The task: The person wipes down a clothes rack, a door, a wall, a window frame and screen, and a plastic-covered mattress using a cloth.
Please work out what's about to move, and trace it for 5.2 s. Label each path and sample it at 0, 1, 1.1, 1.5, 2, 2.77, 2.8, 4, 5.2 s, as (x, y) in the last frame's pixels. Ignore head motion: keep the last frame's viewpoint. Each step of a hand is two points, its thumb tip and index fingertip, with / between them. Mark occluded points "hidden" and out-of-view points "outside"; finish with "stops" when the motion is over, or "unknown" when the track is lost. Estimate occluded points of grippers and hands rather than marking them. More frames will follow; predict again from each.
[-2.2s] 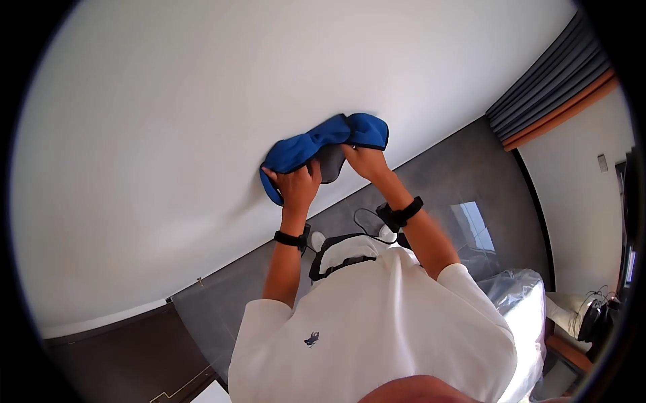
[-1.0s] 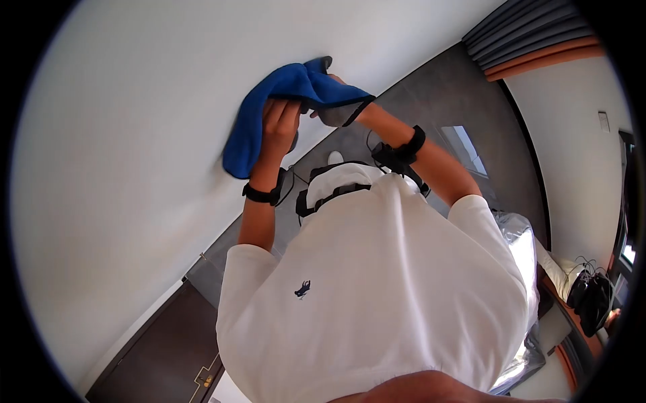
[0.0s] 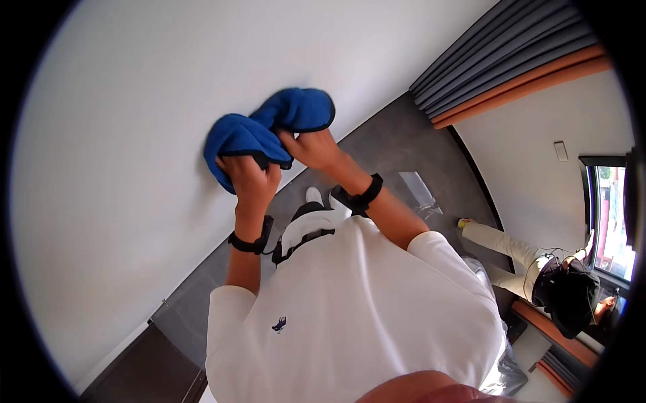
blue and gray cleaning cloth: (264, 126) (341, 91) (369, 85) (438, 53) (467, 44) (508, 32) (513, 31) hidden (604, 235)
left hand: (262, 140)/(239, 126) (333, 138)/(335, 104) (355, 141)/(359, 108) (401, 118)/(389, 91) (448, 68)/(439, 65) (514, 37)/(513, 29) (518, 35)/(516, 27) unknown
right hand: (280, 120)/(278, 105) (378, 60)/(388, 44) (396, 50)/(407, 41) (432, 28)/(443, 10) (475, 28)/(477, 22) (489, 19)/(483, 10) (498, 16)/(491, 7) (603, 185)/(600, 177) (590, 238)/(591, 236)

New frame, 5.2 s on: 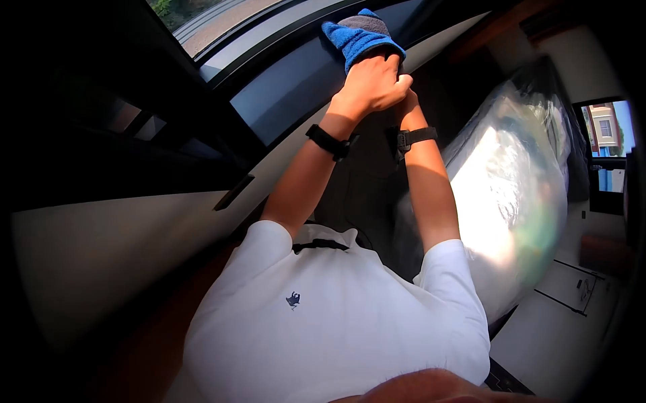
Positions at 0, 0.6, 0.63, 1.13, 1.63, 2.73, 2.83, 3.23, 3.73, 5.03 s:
blue and gray cleaning cloth: (361, 36) (282, 98) (287, 95) (360, 45) (359, 54) (381, 35) (382, 38) (404, 17) (423, 7) (420, 3)
left hand: (400, 72)/(382, 68) (341, 139)/(310, 120) (343, 140)/(312, 121) unknown
right hand: (366, 69)/(364, 55) (287, 105)/(291, 97) (293, 102)/(300, 96) (360, 36)/(363, 49) (379, 42)/(381, 53) (388, 33)/(387, 45) (387, 36)/(386, 46) (414, 12)/(410, 16) (420, 20)/(422, 17) (429, 14)/(425, 5)

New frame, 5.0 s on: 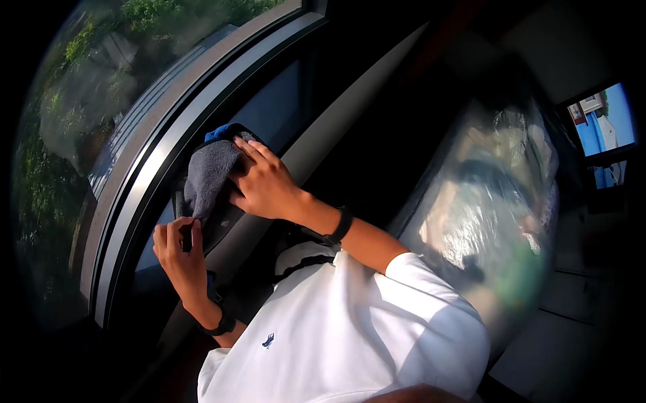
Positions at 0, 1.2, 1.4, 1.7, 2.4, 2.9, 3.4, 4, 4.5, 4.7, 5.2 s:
blue and gray cleaning cloth: (212, 173) (271, 101) (257, 135) (250, 135) (177, 266) (170, 229) (162, 256) (170, 255) (138, 291) (138, 292) (140, 272)
left hand: (198, 229)/(192, 215) (281, 132)/(267, 113) (232, 161)/(219, 152) (241, 168)/(216, 153) (158, 268)/(149, 255) (144, 241)/(135, 242) (135, 261)/(126, 262) (144, 265)/(133, 257) (112, 306)/(111, 307) (122, 288)/(117, 287) (128, 262)/(125, 260)
right hand: (234, 183)/(231, 161) (286, 84)/(295, 55) (264, 115)/(268, 88) (265, 131)/(261, 77) (180, 278)/(154, 267) (179, 231)/(175, 216) (179, 260)/(167, 251) (158, 244)/(152, 226) (137, 315)/(128, 310) (143, 297)/(135, 291) (136, 262)/(127, 261)

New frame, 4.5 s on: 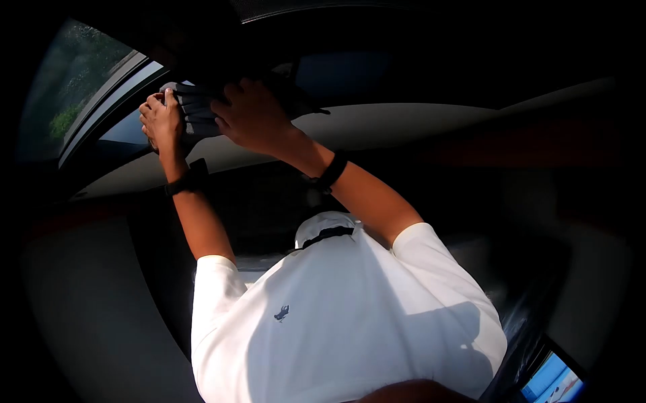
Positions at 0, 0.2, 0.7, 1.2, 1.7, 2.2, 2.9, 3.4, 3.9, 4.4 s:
blue and gray cleaning cloth: (207, 109) (211, 108) (228, 92) (284, 86) (235, 93) (307, 87) (296, 97) (364, 108) (389, 82) (389, 53)
left hand: (147, 102)/(139, 104) (184, 90)/(175, 86) (217, 72)/(211, 69) (265, 83)/(265, 77) (210, 79)/(204, 82) (263, 106)/(278, 83) (286, 111)/(282, 66) (355, 92)/(364, 67) (370, 93)/(373, 77) (372, 58)/(379, 41)
right hand: (183, 132)/(177, 117) (225, 114)/(222, 98) (241, 76)/(235, 63) (286, 80)/(283, 59) (258, 97)/(255, 85) (294, 87)/(295, 59) (322, 113)/(309, 95) (371, 132)/(378, 117) (397, 94)/(399, 81) (390, 70)/(408, 54)

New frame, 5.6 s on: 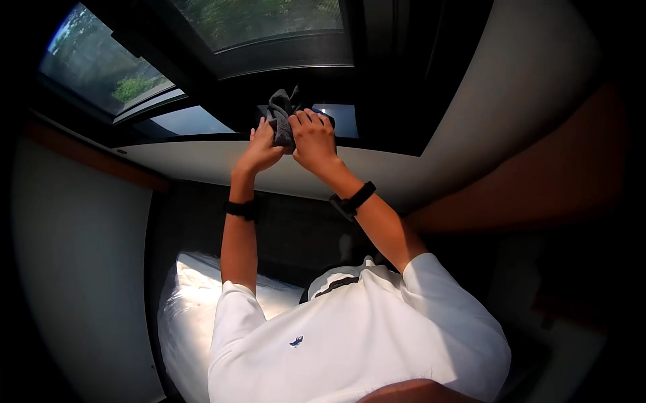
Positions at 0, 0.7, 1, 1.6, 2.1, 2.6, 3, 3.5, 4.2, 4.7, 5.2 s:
blue and gray cleaning cloth: (283, 116) (327, 129) (228, 124) (318, 128) (213, 115) (140, 67) (156, 50) (146, 121) (176, 292) (234, 313) (269, 246)
framed mesh window screen: (264, 25) (264, 25) (264, 25) (264, 25) (264, 25) outside (252, 5) (267, 75) (314, 243) (383, 215) (383, 215)
left hand: (295, 146)/(282, 113) (289, 149)/(293, 124) (203, 143)/(203, 124) (53, 268)/(37, 252) (59, 220)/(54, 217) (50, 210)/(43, 203) (55, 217)/(46, 209) unknown
right hand: (311, 140)/(305, 120) (336, 122)/(342, 96) (252, 124)/(252, 109) (349, 123)/(356, 102) (206, 79)/(215, 55) (139, 48)/(143, 29) (132, 20)/(127, 17) unknown

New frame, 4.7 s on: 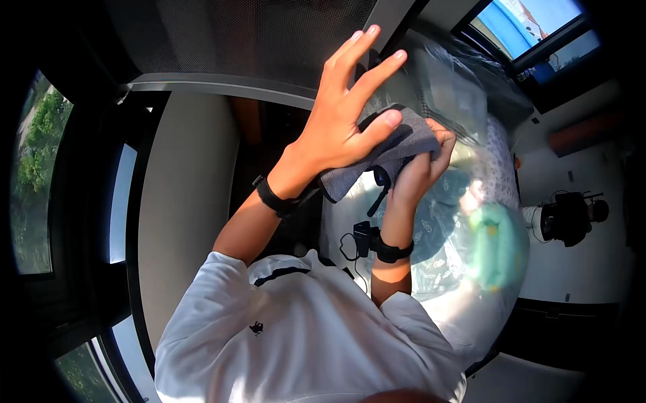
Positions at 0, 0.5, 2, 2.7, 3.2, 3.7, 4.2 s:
blue and gray cleaning cloth: (396, 149) (292, 124) (157, 100) (313, 91) (270, 93) (302, 93) (122, 94)
framed mesh window screen: (257, 42) (257, 42) (277, 53) (256, 57) (251, 59) (254, 58) (271, 45)
left hand: (398, 155)/(408, 95) (288, 115)/(293, 89) (150, 81)/(144, 75) (302, 105)/(313, 80) (245, 91)/(245, 77) (303, 110)/(301, 88) (111, 71)/(105, 80)
right hand: (415, 136)/(426, 143) (364, 110)/(373, 102) (353, 50)/(384, 59) (352, 54)/(386, 60) (349, 55)/(386, 56) (354, 53)/(386, 59) (355, 53)/(387, 61)

